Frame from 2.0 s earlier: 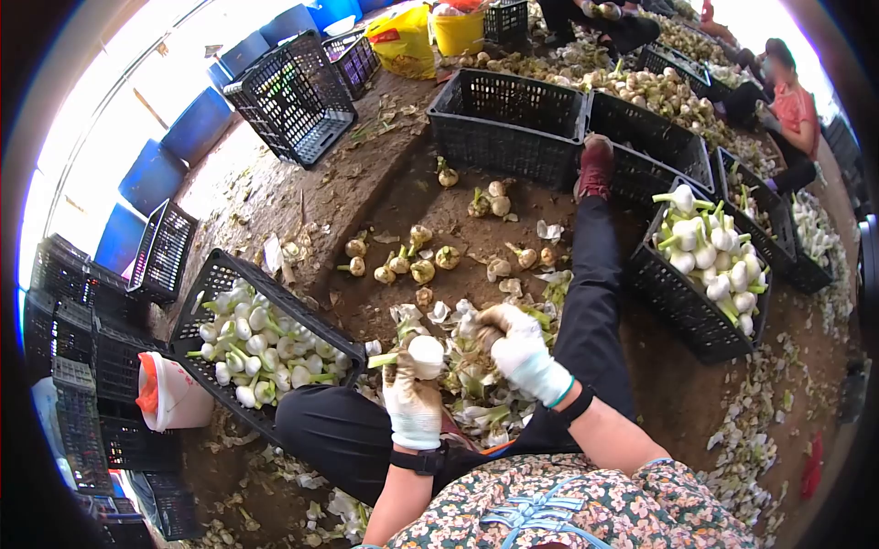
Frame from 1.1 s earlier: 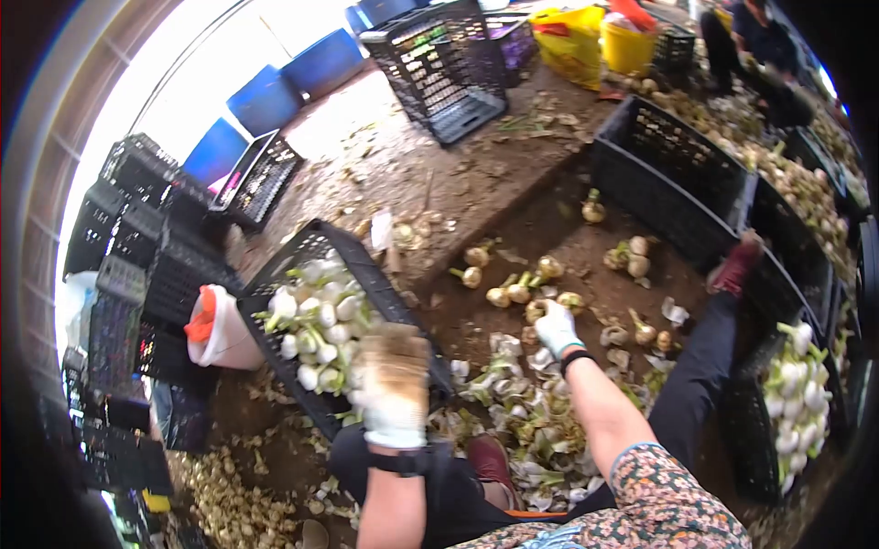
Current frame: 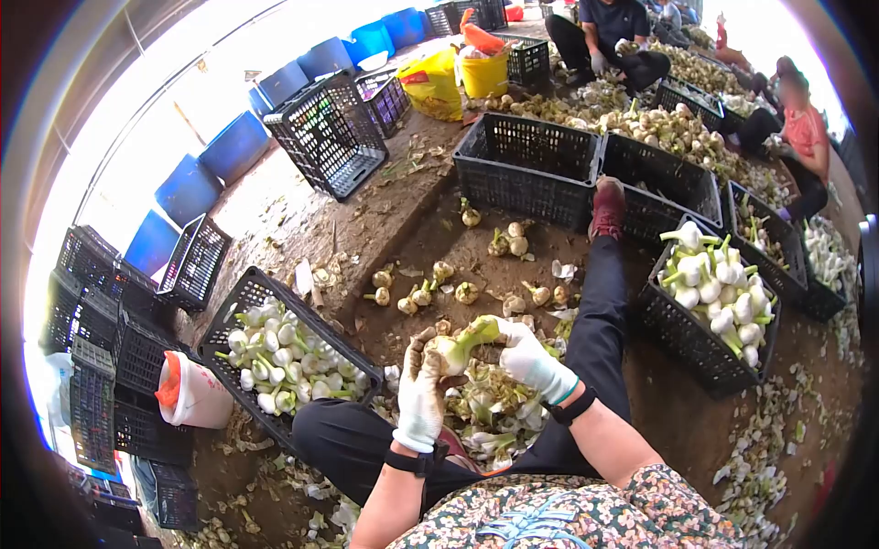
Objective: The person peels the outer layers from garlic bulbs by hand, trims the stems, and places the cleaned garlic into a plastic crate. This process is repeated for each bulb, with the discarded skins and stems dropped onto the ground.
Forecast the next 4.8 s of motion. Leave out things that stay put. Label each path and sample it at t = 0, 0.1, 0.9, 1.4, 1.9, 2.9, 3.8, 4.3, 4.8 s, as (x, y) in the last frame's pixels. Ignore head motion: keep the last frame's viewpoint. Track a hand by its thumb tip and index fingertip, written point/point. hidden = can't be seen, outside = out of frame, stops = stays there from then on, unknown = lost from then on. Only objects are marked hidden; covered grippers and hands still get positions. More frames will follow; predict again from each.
garlic bulb with green stem: (448, 354) (447, 352) (435, 383) (442, 401) (427, 367) hidden hidden hidden hidden
garlic bulb with green stem: (467, 292) (467, 292) (467, 292) (467, 292) (467, 292) (462, 291) (436, 348) (445, 367) (440, 385)
left hand: (446, 358)/(433, 333) (458, 363)/(433, 333) (446, 404)/(428, 349) (466, 415)/(437, 350) (435, 373)/(406, 357) (307, 320)/(324, 301) (453, 370)/(423, 325) (452, 384)/(435, 346) (460, 407)/(428, 352)
right hand: (482, 356)/(466, 333) (476, 359)/(465, 341) (504, 357)/(507, 333) (462, 393)/(458, 381) (459, 368)/(458, 352) (459, 290)/(465, 281) (458, 346)/(442, 325) (494, 372)/(475, 355) (498, 362)/(511, 326)

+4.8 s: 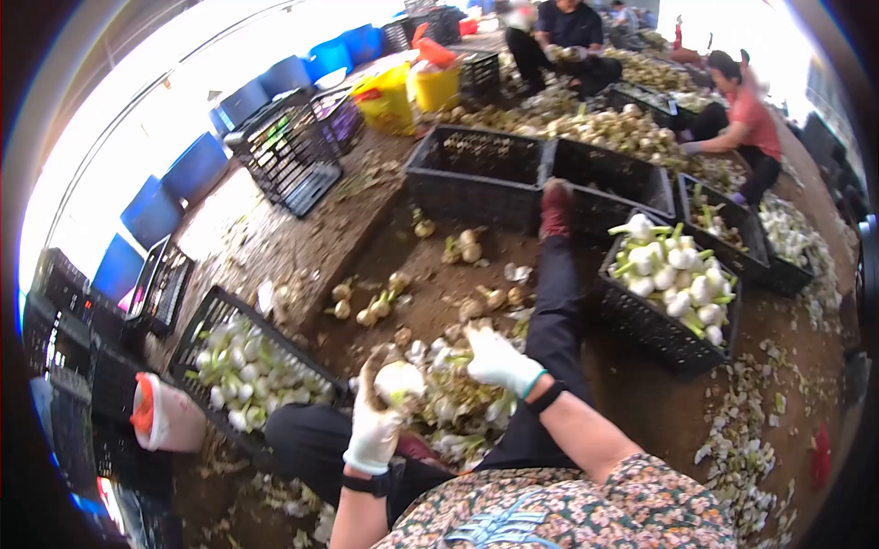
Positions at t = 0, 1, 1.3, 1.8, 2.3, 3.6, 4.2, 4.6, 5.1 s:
garlic bulb with green stem: (398, 383) (397, 359) (384, 347) (410, 357) (407, 358) (668, 260) hidden hidden hidden
garlic bulb with green stem: (494, 298) (494, 298) (494, 298) (494, 298) (494, 298) (494, 298) (486, 292) (477, 316) (421, 337)
left hand: (418, 401)/(384, 351) (401, 363)/(388, 348) (381, 354)/(367, 335) (406, 360)/(399, 344) (392, 363)/(385, 351) (428, 342)/(411, 326) (435, 331)/(414, 320) (425, 344)/(407, 333) (430, 352)/(408, 321)
right hand: (456, 361)/(465, 326) (430, 360)/(428, 348) (440, 341)/(439, 329) (458, 330)/(454, 323) (426, 359)/(428, 352) (659, 259)/(667, 243) (483, 295)/(484, 294) (459, 322)/(459, 314) (431, 324)/(424, 314)

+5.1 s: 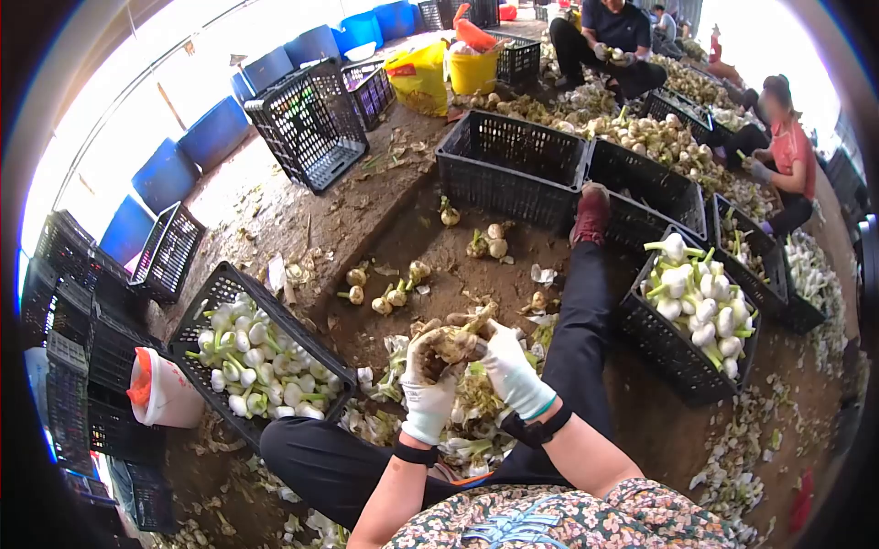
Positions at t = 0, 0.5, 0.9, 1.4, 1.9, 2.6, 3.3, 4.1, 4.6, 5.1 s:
garlic bulb with green stem: (446, 346) (465, 354) (445, 390) (427, 386) (423, 396) (406, 361) hidden hidden hidden hidden
garlic bulb with green stem: (540, 299) (540, 299) (540, 299) (540, 299) (540, 299) (540, 299) (527, 294) (438, 367) (429, 373) (425, 368)
left hand: (455, 364)/(434, 329) (469, 370)/(455, 341) (457, 411)/(426, 364) (445, 402)/(422, 363) (430, 411)/(421, 362) (379, 359)/(386, 343) (276, 318)/(281, 306) (450, 382)/(422, 353) (427, 383)/(411, 356) (436, 382)/(419, 346)
right hand: (461, 336)/(452, 322) (493, 358)/(479, 327) (472, 382)/(463, 359) (472, 373)/(463, 359) (449, 390)/(444, 377) (455, 340)/(456, 333) (516, 297)/(512, 295) (450, 359)/(439, 343) (458, 374)/(444, 357) (476, 347)/(471, 337)

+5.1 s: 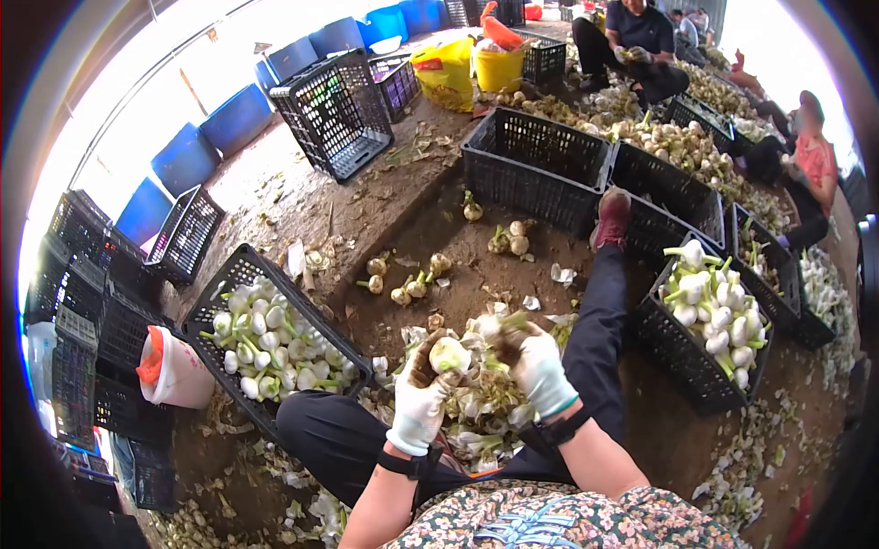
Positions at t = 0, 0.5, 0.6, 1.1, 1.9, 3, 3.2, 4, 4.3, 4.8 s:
garlic bulb with green stem: (448, 357) (457, 369) (458, 370) (450, 352) (446, 322) hidden hidden hidden hidden hidden
garlic bulb with green stem: (519, 244) (519, 244) (519, 244) (519, 244) (519, 244) (487, 254) (444, 271) (427, 363) (427, 374) (429, 373)
left hand: (457, 371)/(442, 335) (469, 387)/(450, 341) (469, 389)/(452, 342) (442, 362)/(434, 349) (437, 344)/(429, 333) (416, 282)/(407, 281) (450, 284)/(425, 269) (429, 382)/(400, 336) (449, 393)/(402, 356) (446, 387)/(411, 363)
right hand: (496, 340)/(493, 330) (480, 366)/(477, 356) (479, 365)/(476, 354) (480, 347)/(479, 335) (473, 326)/(477, 318) (488, 255)/(490, 248) (459, 271)/(458, 255) (474, 361)/(456, 343) (453, 373)/(446, 357) (459, 366)/(447, 349)

